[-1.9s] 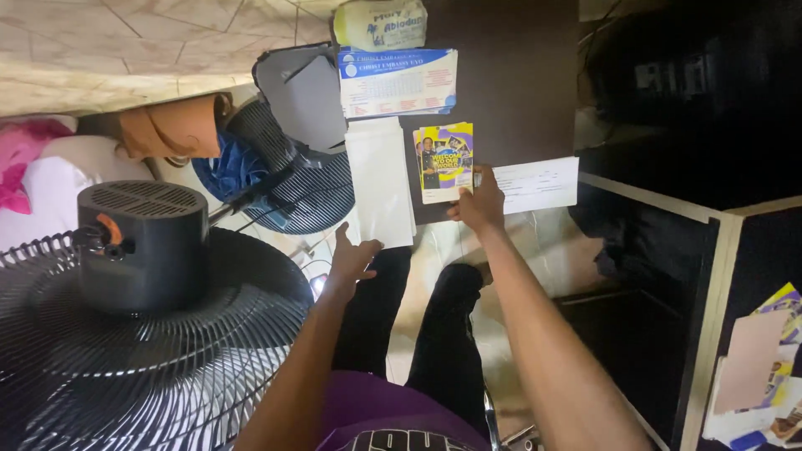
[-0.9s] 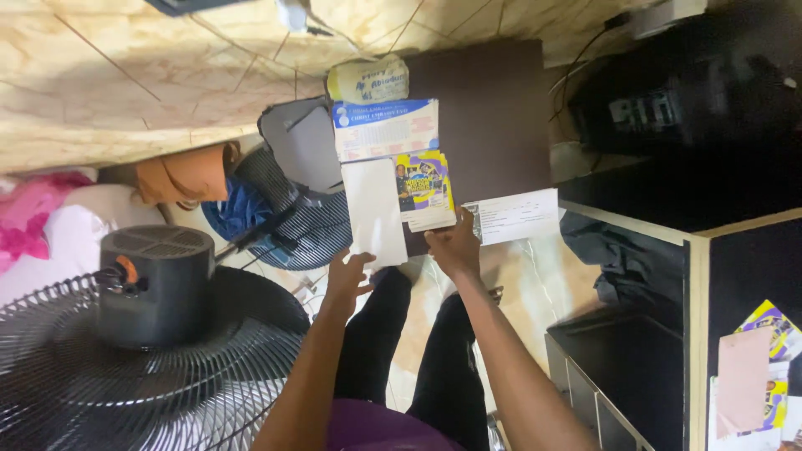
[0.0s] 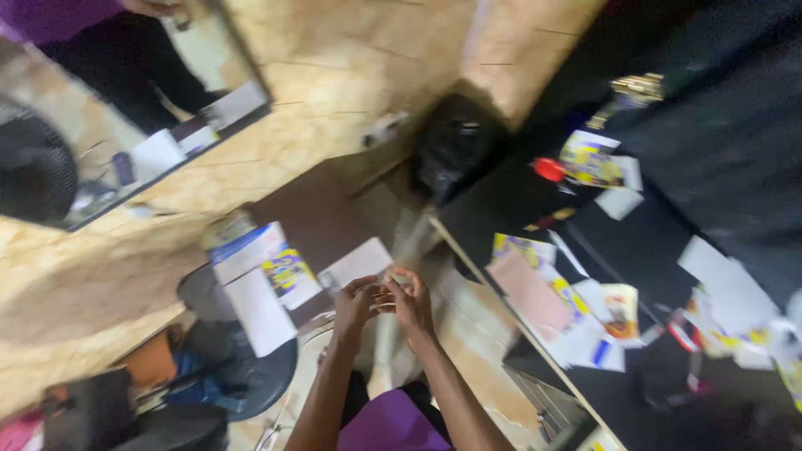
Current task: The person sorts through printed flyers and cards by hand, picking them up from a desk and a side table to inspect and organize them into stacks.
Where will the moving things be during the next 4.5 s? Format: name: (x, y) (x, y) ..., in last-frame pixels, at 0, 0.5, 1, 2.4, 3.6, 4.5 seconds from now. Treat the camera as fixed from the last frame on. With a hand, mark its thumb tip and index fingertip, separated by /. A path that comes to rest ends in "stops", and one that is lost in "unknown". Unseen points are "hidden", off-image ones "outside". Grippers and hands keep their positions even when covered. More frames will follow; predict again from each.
purple and yellow flyer: (524, 251) (524, 251) (524, 251) (524, 251) (511, 250) (454, 258)
cream and orange card: (619, 311) (619, 311) (619, 311) (635, 316) (722, 429) (711, 437)
left hand: (372, 285)/(375, 279) (537, 344)/(542, 347) (552, 335)/(551, 334) (589, 338)/(588, 324) (513, 248)/(457, 265) (458, 262)/(447, 252)
right hand: (387, 277)/(393, 270) (550, 347)/(546, 343) (570, 337)/(567, 334) (675, 324)/(679, 317) (727, 417)/(731, 418) (584, 334)/(588, 314)

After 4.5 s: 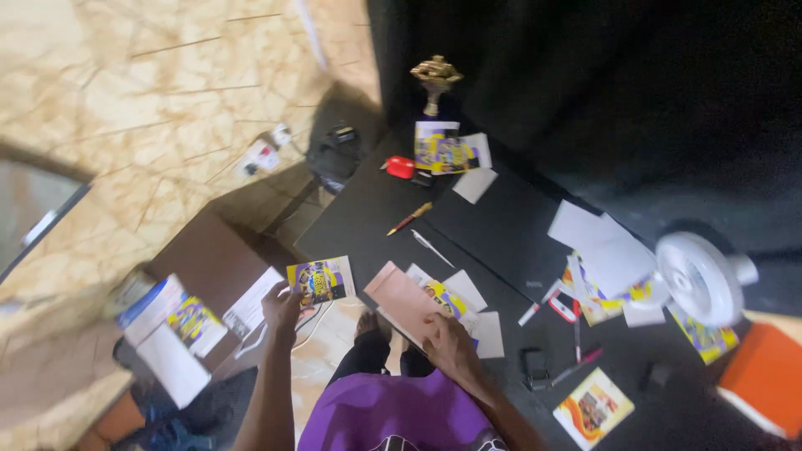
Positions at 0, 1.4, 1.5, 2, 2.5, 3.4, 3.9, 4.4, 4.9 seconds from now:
purple and yellow flyer: (321, 281) (212, 323) (212, 320) (186, 319) (198, 323) stops
pink envelope: (407, 304) (412, 288) (412, 288) (412, 288) (412, 288) (412, 288) (405, 307) (380, 283) (378, 264)
left hand: (302, 291)/(295, 282) (104, 344)/(115, 333) (91, 342)/(103, 333) (135, 372)/(146, 365) (124, 389)/(136, 382) (335, 307)/(346, 293) (399, 358)/(404, 324) (383, 331)/(381, 295) (411, 306)/(392, 274)
right hand: (426, 339)/(428, 318) (209, 328)/(212, 325) (205, 326)/(209, 324) (177, 320)/(181, 319) (187, 333)/(196, 321) (392, 334)/(393, 330) (452, 307)/(465, 301) (463, 298)/(471, 296) (454, 279)/(454, 276)

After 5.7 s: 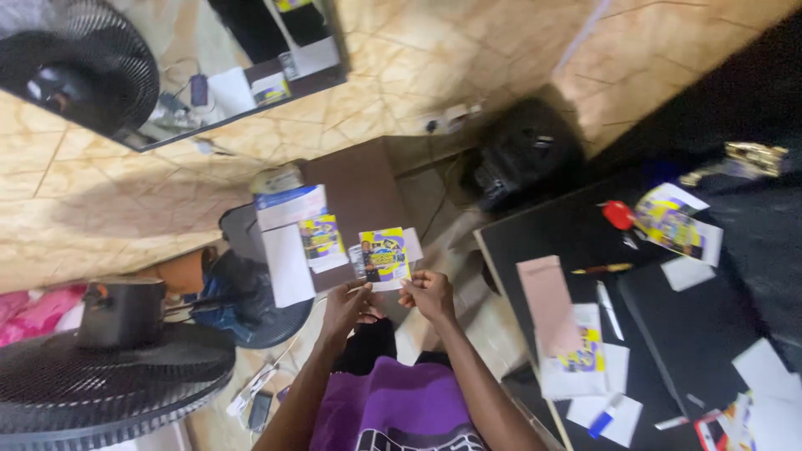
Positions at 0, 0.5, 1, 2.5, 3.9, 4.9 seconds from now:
purple and yellow flyer: (383, 258) (320, 231) (317, 231) (320, 235) (320, 235) hidden
purple and yellow flyer: (580, 352) (580, 352) (580, 352) (583, 342) (358, 264) (321, 232)
left hand: (368, 285)/(369, 281) (290, 273)/(295, 270) (291, 289)/(297, 290) (508, 373)/(520, 333) (349, 293)/(352, 291) (274, 261)/(277, 261)
right hand: (402, 280)/(405, 277) (337, 243)/(335, 247) (327, 240)/(330, 242) (600, 362)/(611, 366) (383, 282)/(384, 279) (325, 242)/(326, 244)

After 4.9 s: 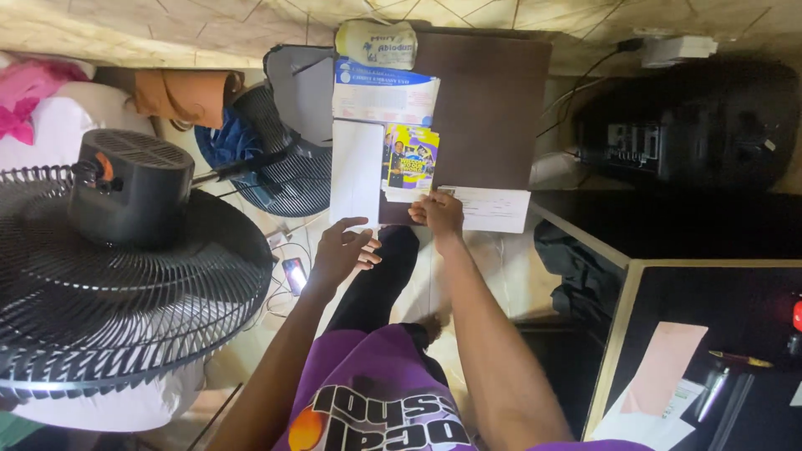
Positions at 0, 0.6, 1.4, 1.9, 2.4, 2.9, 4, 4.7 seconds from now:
cream and orange card: hidden hidden outside outside outside outside outside (528, 398)
left hand: (369, 232)/(368, 221) (491, 287)/(489, 264) outside outside outside outside outside (491, 436)/(490, 406)
right hand: (423, 196)/(421, 195) (520, 277)/(514, 268) outside outside outside outside outside outside

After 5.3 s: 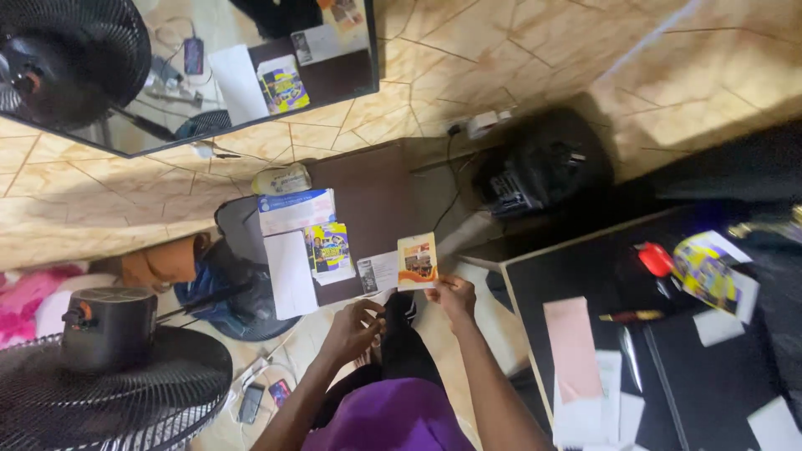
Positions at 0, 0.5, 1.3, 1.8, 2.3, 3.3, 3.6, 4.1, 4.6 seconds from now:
cream and orange card: (417, 261) (393, 212) stops
cream and orange card: outside outside outside outside outside outside outside outside (503, 357)
left hand: (381, 320)/(380, 312) (379, 267)/(377, 263) (352, 312)/(358, 305) (482, 418)/(492, 404) outside outside outside outside (517, 403)/(513, 381)
right hand: (435, 281)/(435, 280) (414, 222)/(411, 221) (424, 278)/(418, 288) (508, 431)/(497, 419) outside outside outside outside outside/(518, 429)

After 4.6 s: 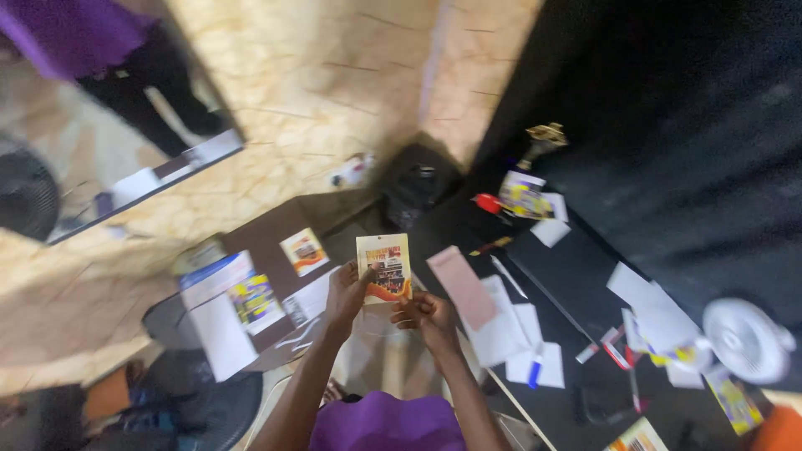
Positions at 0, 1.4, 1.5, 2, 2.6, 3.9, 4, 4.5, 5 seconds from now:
purple and yellow flyer: (536, 204) (536, 204) (536, 204) (536, 204) (536, 204) (540, 196) (541, 200) (485, 218) (350, 223)
cream and orange card: (383, 268) (302, 242) stops
left hand: (378, 265)/(380, 263) (291, 247)/(289, 248) (292, 256)/(290, 257) (285, 269)/(283, 271) (334, 232)/(337, 229) (480, 221)/(479, 225) (479, 221)/(478, 225) (471, 191)/(467, 173) (333, 225)/(332, 228)
right hand: (403, 300)/(399, 298) (314, 235)/(316, 235) (313, 236)/(315, 236) (315, 252)/(321, 246) (359, 244)/(360, 246) (526, 187)/(524, 190) (528, 193)/(527, 196) (511, 192)/(521, 181) (355, 207)/(357, 197)

